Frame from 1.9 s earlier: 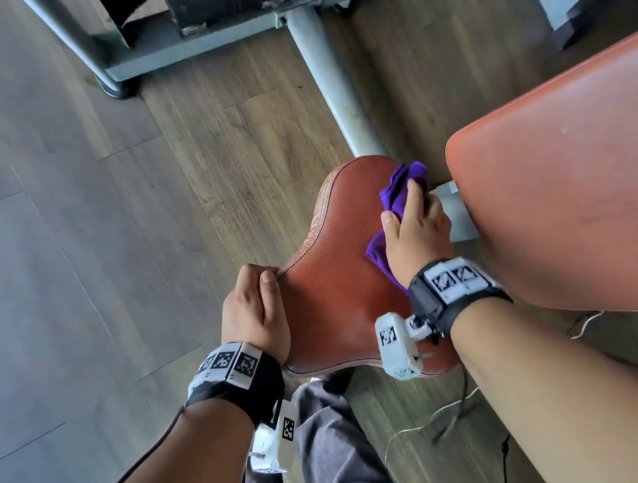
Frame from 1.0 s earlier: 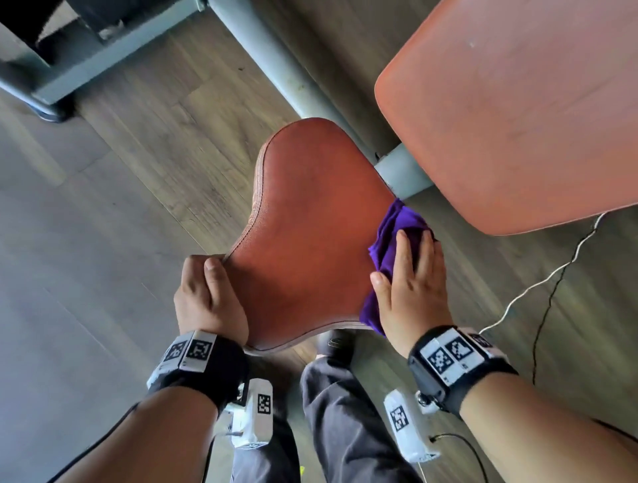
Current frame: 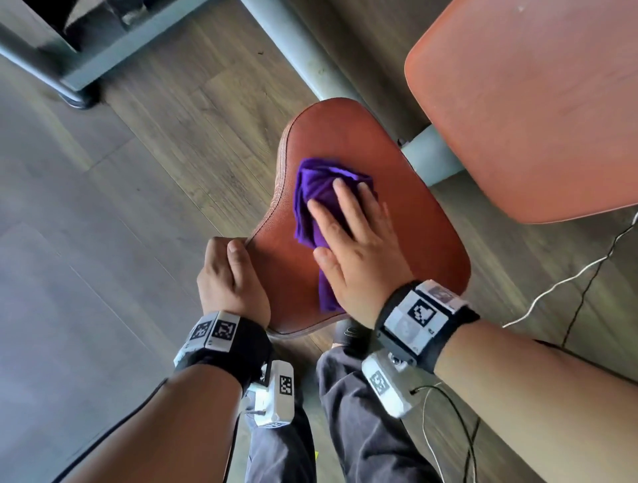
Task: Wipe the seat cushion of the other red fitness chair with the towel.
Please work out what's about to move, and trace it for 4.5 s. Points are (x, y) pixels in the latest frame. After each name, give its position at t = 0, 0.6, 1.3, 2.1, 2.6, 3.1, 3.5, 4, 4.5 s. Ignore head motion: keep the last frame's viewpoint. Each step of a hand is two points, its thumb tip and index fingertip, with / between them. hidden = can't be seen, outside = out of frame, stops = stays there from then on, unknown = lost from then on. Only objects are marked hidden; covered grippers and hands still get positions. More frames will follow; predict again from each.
purple towel: (329, 209) (314, 197) (308, 236) (344, 229) (436, 251) (329, 236) (318, 166) (260, 195) (270, 220)
left hand: (227, 242)/(246, 249) (227, 242)/(246, 251) (230, 243)/(243, 253) (227, 245)/(241, 255) (227, 245)/(241, 256) (231, 241)/(244, 255) (257, 289)/(243, 261) (300, 344)/(233, 275) (302, 344)/(231, 276)
right hand: (320, 249)/(315, 203) (326, 240)/(309, 198) (329, 283)/(305, 238) (339, 268)/(345, 224) (420, 274)/(441, 241) (313, 281)/(322, 230) (306, 201)/(309, 157) (242, 223)/(253, 192) (265, 240)/(261, 203)

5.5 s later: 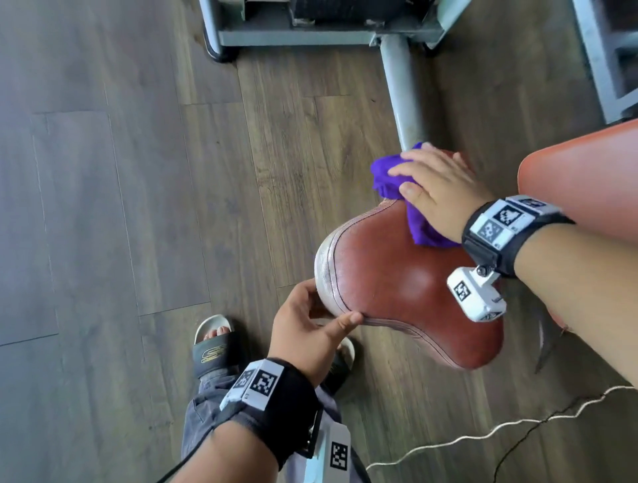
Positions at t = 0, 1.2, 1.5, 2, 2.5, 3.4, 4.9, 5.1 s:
purple towel: (411, 189) (469, 275) (377, 248) (414, 220) (395, 224) (457, 290) (396, 209) (400, 198)
left hand: (363, 317)/(336, 289) (365, 320)/(337, 292) (362, 320)/(337, 291) (361, 317)/(336, 292) (336, 292)/(333, 289) (325, 256)/(333, 248) (349, 218)/(347, 232) (351, 218)/(351, 232)
right hand: (407, 185)/(392, 172) (481, 250)/(491, 241) (366, 291)/(368, 240) (398, 246)/(406, 209) (380, 244)/(386, 209) (450, 308)/(461, 283) (393, 244)/(389, 201) (404, 227)/(397, 190)

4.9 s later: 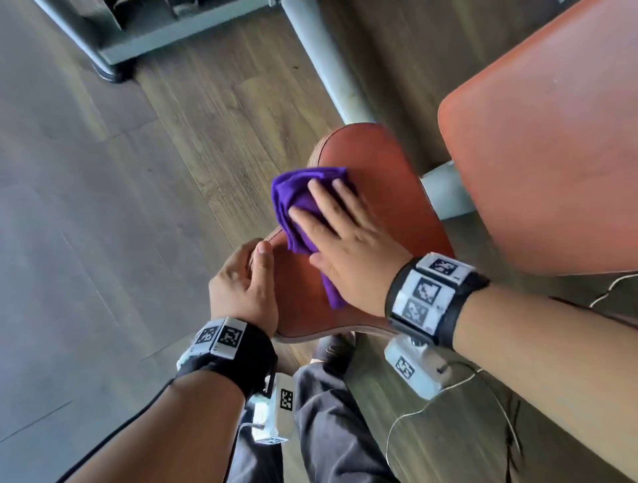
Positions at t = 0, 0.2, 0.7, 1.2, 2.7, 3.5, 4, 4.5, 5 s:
purple towel: (309, 214) (316, 197) (314, 232) (431, 256) (428, 261) (326, 263) (397, 234) (366, 165) (324, 200)
left hand: (259, 243)/(270, 251) (260, 244)/(271, 252) (260, 244)/(271, 246) (260, 245)/(264, 263) (254, 244)/(261, 273) (251, 245)/(258, 276) (251, 243)/(261, 278) (249, 245)/(260, 279) (254, 262)/(257, 251)
right hand: (315, 253)/(301, 207) (327, 226)/(311, 187) (332, 274)/(314, 225) (417, 267)/(444, 250) (406, 278)/(430, 249) (305, 312)/(316, 258) (376, 270)/(388, 229) (359, 183)/(361, 148) (322, 230)/(315, 193)

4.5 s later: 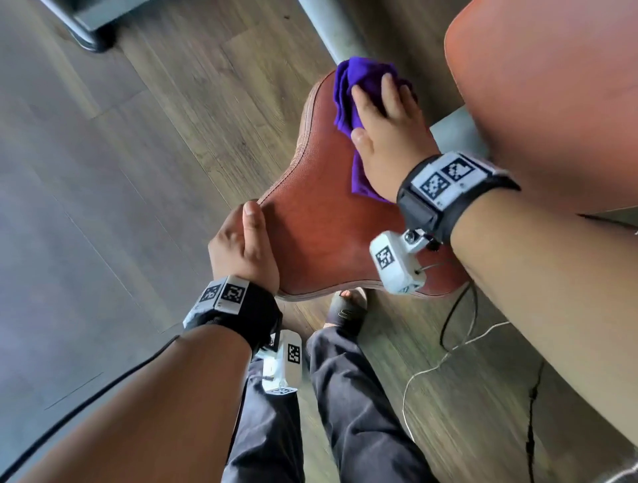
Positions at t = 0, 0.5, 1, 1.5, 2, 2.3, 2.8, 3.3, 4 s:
purple towel: (366, 110) (322, 151) (284, 191) (257, 200) (407, 205) (304, 249) (343, 240) (454, 227) (417, 151)
left hand: (246, 204)/(260, 238) (252, 220)/(256, 210) (309, 307)/(249, 221) (309, 307)/(251, 226) (285, 276)/(252, 217) (263, 251)/(257, 231) (258, 246)/(258, 233) (253, 188)/(266, 201) (246, 195)/(261, 206)
right hand: (359, 131)/(359, 92) (322, 183)/(312, 145) (288, 211)/(275, 173) (241, 226)/(242, 185) (396, 230)/(408, 195) (305, 302)/(293, 255) (320, 281)/(327, 237) (457, 241)/(462, 216) (407, 166)/(417, 129)

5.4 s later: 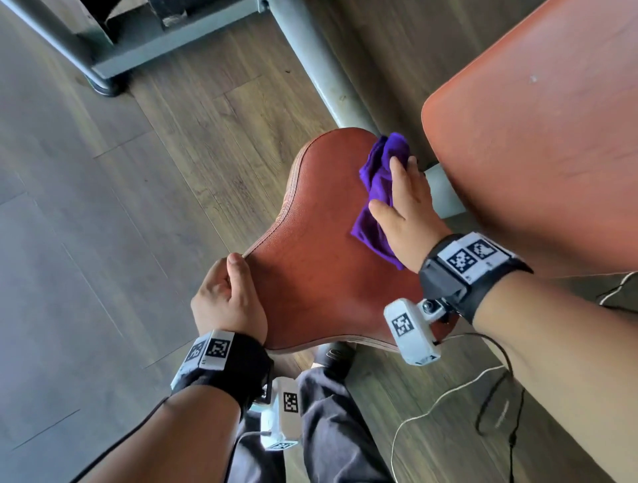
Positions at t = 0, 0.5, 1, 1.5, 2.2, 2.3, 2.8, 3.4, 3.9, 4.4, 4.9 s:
purple towel: (382, 194) (344, 183) (336, 178) (295, 226) (260, 241) (257, 237) (283, 290) (355, 293) (413, 303) (312, 225) (246, 264)
left hand: (227, 253)/(244, 285) (230, 255)/(239, 290) (231, 255)/(239, 292) (225, 256)/(244, 258) (291, 364)/(222, 284) (292, 363)/(225, 286) (242, 327)/(229, 284) (237, 313)/(233, 289) (235, 313)/(232, 292) stops
right hand: (372, 203)/(390, 162) (321, 217)/(346, 165) (306, 208)/(334, 156) (276, 262)/(297, 205) (221, 295)/(255, 210) (216, 282)/(229, 213) (253, 354)/(294, 263) (322, 354)/(352, 282) (384, 341)/(418, 286) (279, 263)/(311, 200) (229, 321)/(241, 251)

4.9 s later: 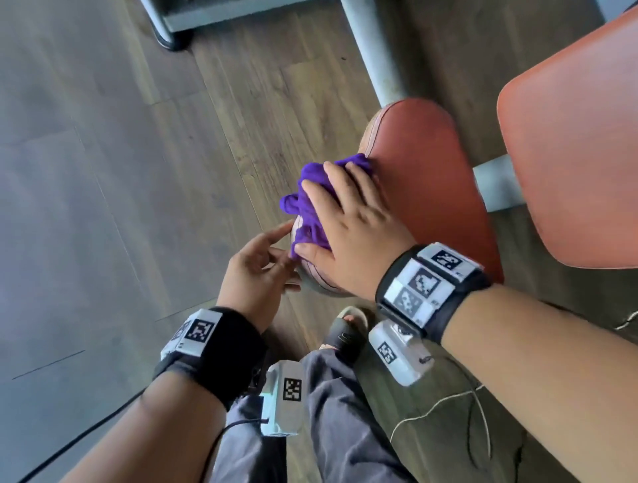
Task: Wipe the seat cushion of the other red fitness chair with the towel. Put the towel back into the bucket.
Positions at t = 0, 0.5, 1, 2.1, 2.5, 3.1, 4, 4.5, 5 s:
purple towel: (321, 202) (334, 181) (453, 188) (358, 205) (482, 277) hidden hidden hidden hidden
right hand: (299, 252)/(314, 192) (309, 222)/(318, 178) (437, 183)/(470, 160) (316, 263)/(340, 211) (452, 309)/(478, 278) unknown

